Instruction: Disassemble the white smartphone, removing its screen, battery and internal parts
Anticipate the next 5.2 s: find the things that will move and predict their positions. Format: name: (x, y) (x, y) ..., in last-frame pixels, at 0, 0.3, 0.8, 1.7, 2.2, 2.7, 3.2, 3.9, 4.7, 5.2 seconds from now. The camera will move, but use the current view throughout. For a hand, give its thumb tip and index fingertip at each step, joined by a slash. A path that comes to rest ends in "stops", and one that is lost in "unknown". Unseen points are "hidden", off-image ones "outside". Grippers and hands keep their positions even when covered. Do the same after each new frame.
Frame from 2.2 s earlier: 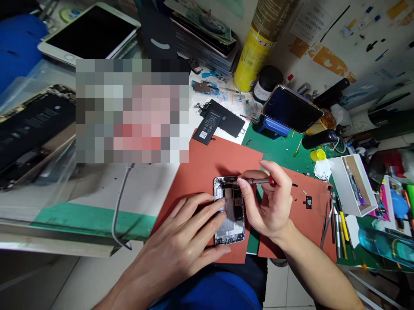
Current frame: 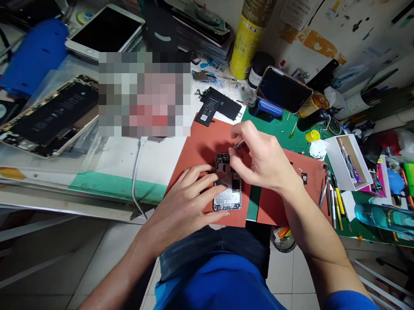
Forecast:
precision screwdriver with red cap: (239, 145) (240, 145) (241, 144) (280, 163) (323, 173) (313, 170) (246, 143) (239, 144) (239, 145) (232, 148)
left hand: (225, 206)/(226, 190) (228, 208)/(225, 187) (228, 202)/(224, 186) (226, 167)/(228, 170) (252, 139)/(250, 145) (219, 155)/(225, 150) (215, 180)/(218, 175) (216, 181)/(217, 176) (216, 181)/(217, 176) (214, 180)/(215, 180)
right hand: (234, 149)/(228, 144) (234, 147)/(230, 144) (233, 144)/(231, 137) (285, 153)/(293, 155) (322, 164)/(335, 173) (310, 165)/(325, 169) (239, 140)/(239, 140) (232, 141)/(233, 142) (232, 141)/(231, 142) (227, 144)/(224, 150)

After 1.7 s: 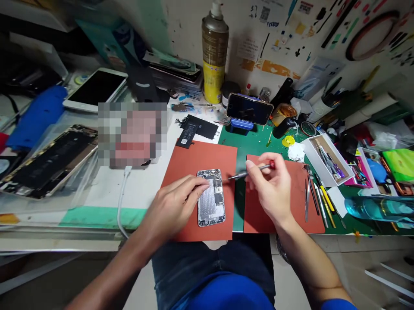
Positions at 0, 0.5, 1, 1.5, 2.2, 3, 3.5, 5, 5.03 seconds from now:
precision screwdriver with red cap: (249, 172) (290, 175) (283, 174) (213, 161) (212, 162) (212, 162) (205, 166) stops
left hand: (203, 184)/(207, 186) (230, 154)/(231, 159) (196, 173)/(204, 168) (197, 197)/(201, 192) (199, 198)/(200, 193) (199, 198)/(200, 193) (197, 197)/(199, 197) (193, 197)/(198, 199) (193, 197)/(198, 198)
right hand: (249, 163)/(260, 163) (288, 167)/(301, 173) (280, 169)/(293, 171) (206, 159)/(203, 160) (204, 159)/(202, 161) (204, 160)/(201, 161) (199, 163)/(194, 170) (200, 170)/(196, 169) (200, 170)/(196, 168)

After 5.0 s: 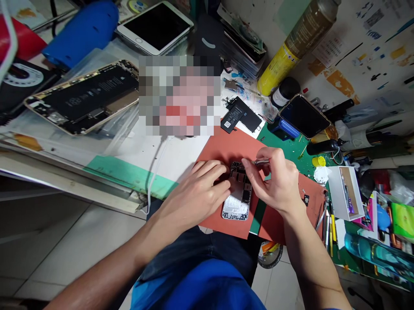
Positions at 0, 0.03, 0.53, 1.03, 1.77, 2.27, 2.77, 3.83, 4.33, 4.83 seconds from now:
precision screwdriver with red cap: (258, 163) (258, 163) (261, 168) (272, 163) (321, 152) (322, 153) (308, 155) (264, 190) stops
metal tweezers: (322, 215) (322, 215) (322, 215) (322, 215) (322, 215) (322, 215) (322, 215) (322, 215) (322, 216) (366, 262)
left hand: (225, 186)/(227, 188) (225, 186)/(227, 188) (229, 187)/(232, 184) (235, 175)/(236, 168) (267, 155)/(261, 159) (264, 154)/(262, 157) (234, 173)/(234, 174) unknown
right hand: (251, 164)/(253, 163) (251, 164)/(253, 163) (255, 168)/(261, 164) (273, 159)/(285, 158) (333, 145)/(340, 154) (331, 149)/(340, 155) (311, 149)/(317, 157) (283, 212)/(273, 212) (318, 226)/(312, 228) (364, 264)/(369, 261)

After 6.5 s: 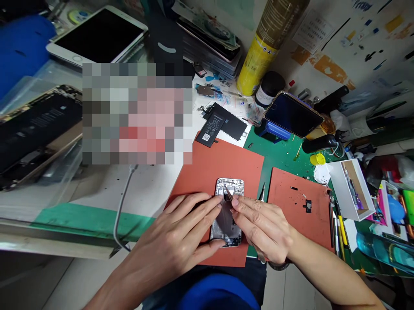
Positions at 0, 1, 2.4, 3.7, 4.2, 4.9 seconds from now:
metal tweezers: (230, 196) (230, 196) (226, 198) (260, 184) (261, 186) (241, 193)
right hand: (242, 225)/(229, 222) (246, 230)/(232, 218) (244, 231)/(228, 218) (246, 185)/(250, 184) (247, 188)/(250, 187) (249, 206)/(243, 207)

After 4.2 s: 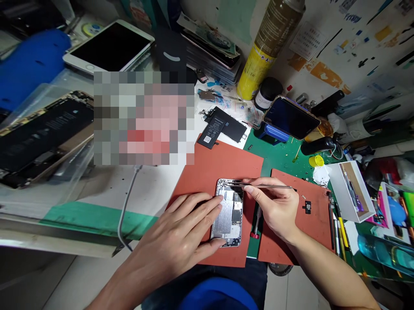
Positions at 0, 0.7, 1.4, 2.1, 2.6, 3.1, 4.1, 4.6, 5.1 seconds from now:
precision screwdriver with red cap: (257, 218) (257, 218) (257, 218) (257, 218) (257, 218) (260, 212) (283, 169) (256, 177) (255, 176)
metal tweezers: (260, 186) (240, 193) (261, 180) (356, 233) (328, 228) stops
small metal bracket: hidden (227, 187) (254, 169) (255, 168) (255, 168) (255, 168) hidden hidden hidden
right hand: (246, 188)/(249, 187) (249, 205)/(242, 205) (265, 200)/(254, 201) (356, 254)/(352, 234) (323, 240)/(319, 225) (258, 224)/(257, 221) (275, 171)/(300, 143) (247, 179)/(256, 160) (245, 178)/(253, 159)

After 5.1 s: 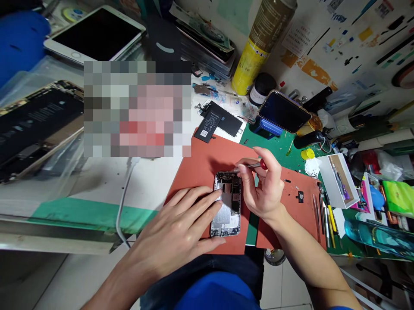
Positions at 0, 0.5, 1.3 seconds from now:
precision screwdriver with red cap: (252, 165) (241, 170) (236, 163)
right hand: (243, 169)/(251, 149) (236, 167)/(234, 167) (235, 165)/(230, 164)

